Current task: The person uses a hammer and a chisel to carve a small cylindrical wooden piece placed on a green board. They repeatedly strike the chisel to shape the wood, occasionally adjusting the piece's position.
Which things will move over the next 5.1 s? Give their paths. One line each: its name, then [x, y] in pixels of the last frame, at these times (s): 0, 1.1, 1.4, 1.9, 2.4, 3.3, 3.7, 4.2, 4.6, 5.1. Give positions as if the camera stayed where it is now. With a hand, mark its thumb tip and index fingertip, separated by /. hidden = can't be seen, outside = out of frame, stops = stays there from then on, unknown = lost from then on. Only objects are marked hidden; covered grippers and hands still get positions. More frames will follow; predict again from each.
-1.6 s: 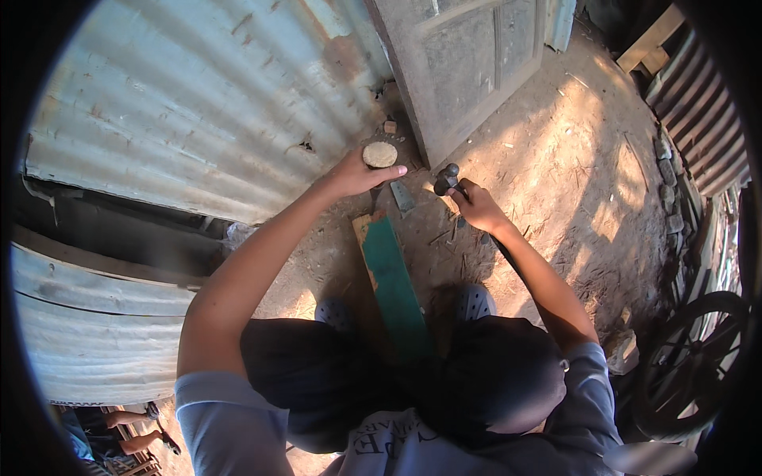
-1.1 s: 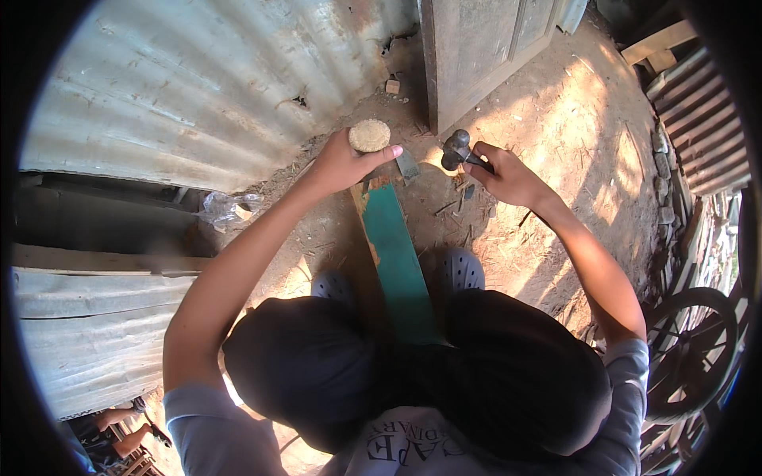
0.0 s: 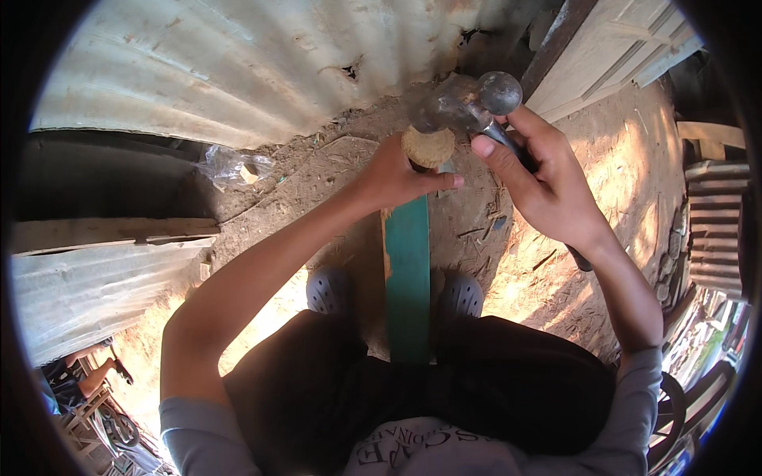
ball-peen hammer with black handle: [500, 134] [508, 146] [554, 133] [573, 109] [492, 56] [474, 117] [553, 148] [568, 199] [566, 212] [561, 240]
wooden-handled chisel: [423, 163] [439, 171] [453, 177] [391, 142] [389, 138] [381, 132] [431, 145] [479, 191] [474, 223] [474, 227]
left hand: [460, 184]/[446, 153] [457, 174]/[453, 160] [454, 183]/[455, 169] [416, 155]/[409, 152] [415, 149]/[408, 150] [414, 133]/[410, 143] [457, 157]/[449, 137] [495, 204]/[492, 183] [484, 232]/[482, 220] [477, 235]/[477, 222]
right hand: [482, 140]/[478, 126] [498, 148]/[507, 143] [535, 133]/[535, 135] [555, 106]/[551, 113] [460, 75]/[483, 77] [444, 125]/[456, 124] [538, 153]/[539, 143] [559, 198]/[548, 192] [566, 207]/[552, 199] [564, 234]/[552, 240]

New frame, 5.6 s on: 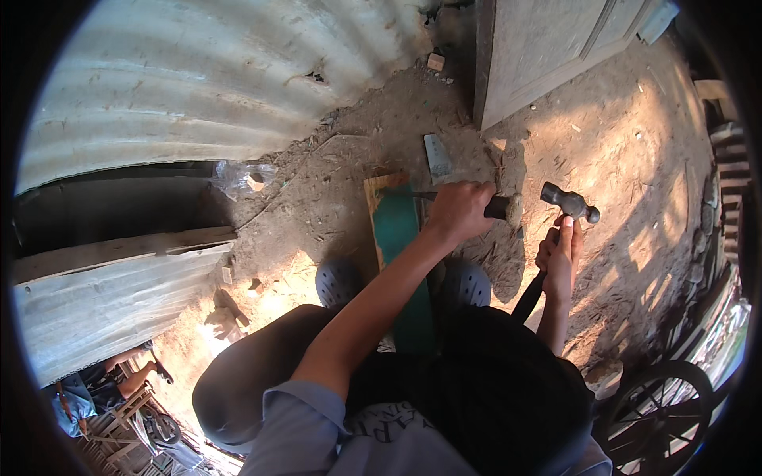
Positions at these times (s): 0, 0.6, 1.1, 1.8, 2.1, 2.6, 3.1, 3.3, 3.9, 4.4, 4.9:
ball-peen hammer with black handle: [564, 223] [586, 230] [545, 220] [566, 226] [573, 230] [586, 231] [603, 216] [608, 197] [629, 165] [647, 176] [640, 185]
wooden-handled chisel: [474, 203] [471, 188] [461, 188] [452, 235] [457, 221] [458, 212] [451, 182] [452, 177] [468, 187] [470, 181] [471, 196]
left hand: [489, 214]/[482, 198] [488, 201]/[482, 182] [479, 198]/[473, 179] [464, 255]/[467, 234] [472, 239]/[471, 213] [477, 227]/[475, 201] [472, 190]/[464, 166] [475, 182]/[466, 164] [487, 197]/[476, 177] [488, 190]/[478, 173] [490, 208]/[488, 182]
right hand: [570, 217]/[554, 223] [591, 224]/[575, 226] [540, 217]/[537, 203] [575, 214]/[562, 221] [581, 221]/[568, 225] [598, 223]/[581, 229] [613, 210]/[595, 212] [617, 191]/[601, 191] [638, 162]/[619, 160] [659, 171]/[638, 166] [653, 181]/[633, 176]

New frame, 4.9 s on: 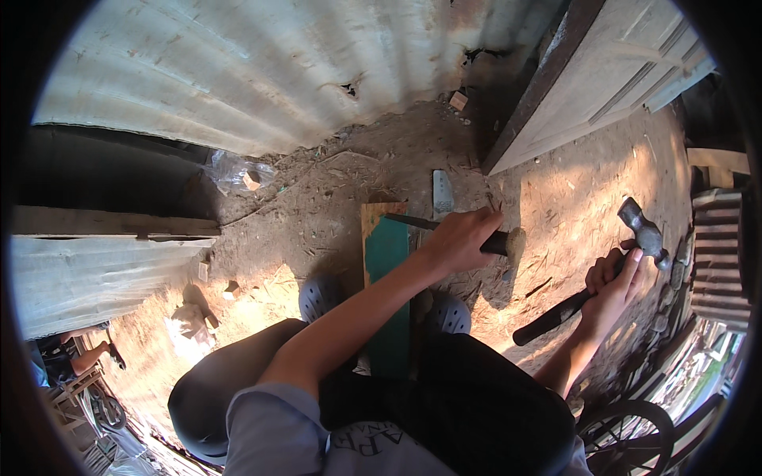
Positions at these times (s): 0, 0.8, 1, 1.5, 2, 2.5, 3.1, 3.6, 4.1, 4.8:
ball-peen hammer with black handle: [629, 250] [702, 197] [691, 165] [630, 112] [448, 181] [463, 155] [552, 98] [600, 83] [607, 85] [469, 146]
wooden-handled chisel: [474, 238] [380, 170] [382, 185] [371, 179] [390, 187] [398, 195] [391, 183] [382, 183] [387, 183] [390, 183]
left hand: [490, 251]/[492, 228] [409, 175]/[399, 169] [412, 188]/[401, 183] [403, 182]/[393, 179] [424, 185]/[416, 178] [426, 192]/[416, 188] [418, 189]/[408, 183] [409, 187]/[402, 178] [412, 185]/[405, 178] [416, 182]/[409, 175]
right hand: [640, 248]/[623, 242] [700, 189]/[663, 152] [680, 158]/[635, 122] [609, 93]/[581, 93] [433, 187]/[445, 168] [449, 166]/[472, 154] [523, 86]/[521, 94] [557, 62]/[552, 74] [546, 76]/[537, 80] [451, 147]/[465, 144]

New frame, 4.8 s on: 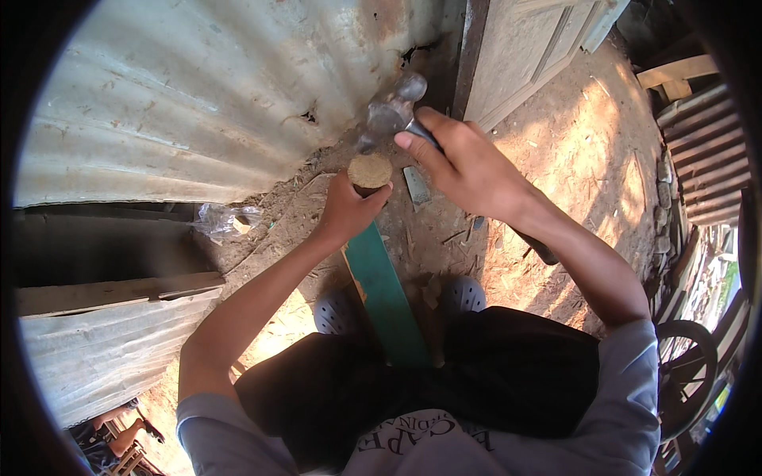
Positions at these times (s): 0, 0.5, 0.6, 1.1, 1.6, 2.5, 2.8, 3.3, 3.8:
ball-peen hammer with black handle: [421, 133] [430, 155] [439, 153] [460, 181] [484, 227] [489, 285] [492, 279] [482, 275] [470, 237]
wooden-handled chisel: [368, 188] [362, 193] [360, 191] [382, 302] [403, 300] [402, 293] [404, 292] [407, 285] [420, 285]
left hand: [389, 181]/[382, 177] [388, 192]/[381, 188] [385, 197]/[377, 191] [393, 315]/[392, 297] [398, 308]/[410, 291] [397, 307]/[408, 287] [399, 308]/[411, 288] [409, 293]/[412, 282] [415, 296]/[424, 281]
right hand: [407, 138]/[418, 134] [417, 167]/[429, 161] [423, 163]/[434, 159] [446, 188]/[452, 181] [466, 236]/[467, 226] [436, 324]/[432, 314] [440, 309]/[433, 306] [448, 294]/[450, 283] [462, 248]/[467, 243]

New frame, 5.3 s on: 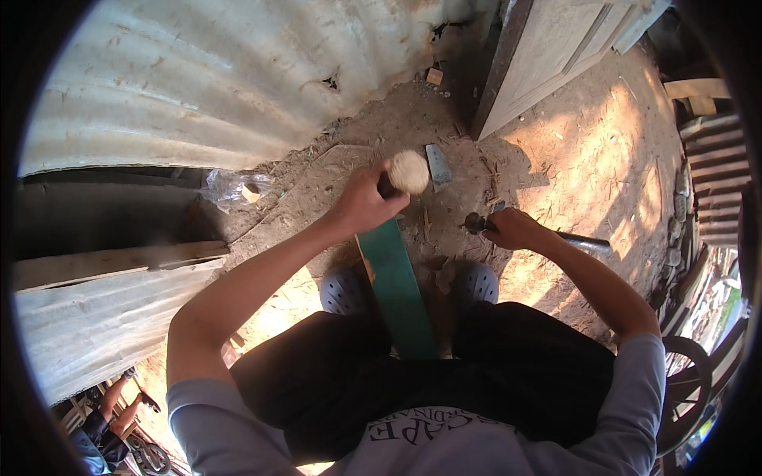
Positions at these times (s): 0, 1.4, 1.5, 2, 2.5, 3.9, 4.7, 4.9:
ball-peen hammer with black handle: [498, 226] [455, 262] [441, 266] [443, 253] [444, 255] [444, 255] [444, 256] [436, 259]
wooden-handled chisel: [392, 183] [357, 140] [357, 140] [361, 142] [366, 142] [394, 156] [382, 147] [371, 142]
left hand: [403, 197]/[394, 184] [376, 149]/[369, 151] [375, 149]/[370, 151] [380, 150]/[374, 151] [383, 155]/[377, 156] [407, 167]/[405, 161] [389, 160]/[392, 146] [382, 156]/[386, 139]
right hand: [486, 235]/[496, 231] [429, 277]/[434, 264] [412, 282]/[415, 269] [421, 264]/[418, 253] [412, 472]/[411, 460] [449, 247]/[445, 229] [454, 253]/[446, 238] [447, 259]/[445, 252]

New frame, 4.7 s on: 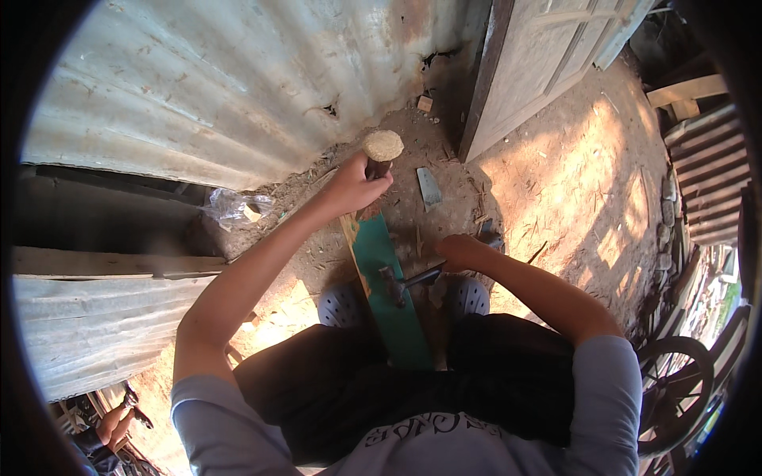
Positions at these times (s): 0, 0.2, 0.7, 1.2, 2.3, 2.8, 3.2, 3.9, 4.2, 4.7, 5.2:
ball-peen hammer with black handle: [436, 271] [428, 275] [428, 280] [466, 226] [518, 136] [536, 104] [462, 147] [449, 151] [584, 46] [580, 42] [553, 69]
wooden-handled chisel: [376, 169] [367, 164] [361, 155] [357, 158] [365, 174] [360, 176] [372, 177] stops
left hand: [383, 180]/[385, 168] [377, 177]/[380, 162] [369, 166]/[373, 154] [385, 155]/[375, 168] [390, 174]/[382, 176] [388, 174]/[380, 178] [400, 180]/[390, 186] [399, 176]/[387, 179] [395, 181]/[384, 183] [397, 180]/[385, 183] [398, 184]/[387, 188]
right hand: [445, 270]/[438, 255] [439, 275]/[436, 269] [432, 289]/[438, 281] [471, 243]/[478, 236] [498, 164]/[502, 154] [503, 134]/[507, 128] [460, 154]/[468, 148] [449, 172]/[463, 165] [509, 78]/[505, 91] [515, 74]/[510, 87] [506, 91]/[509, 110]

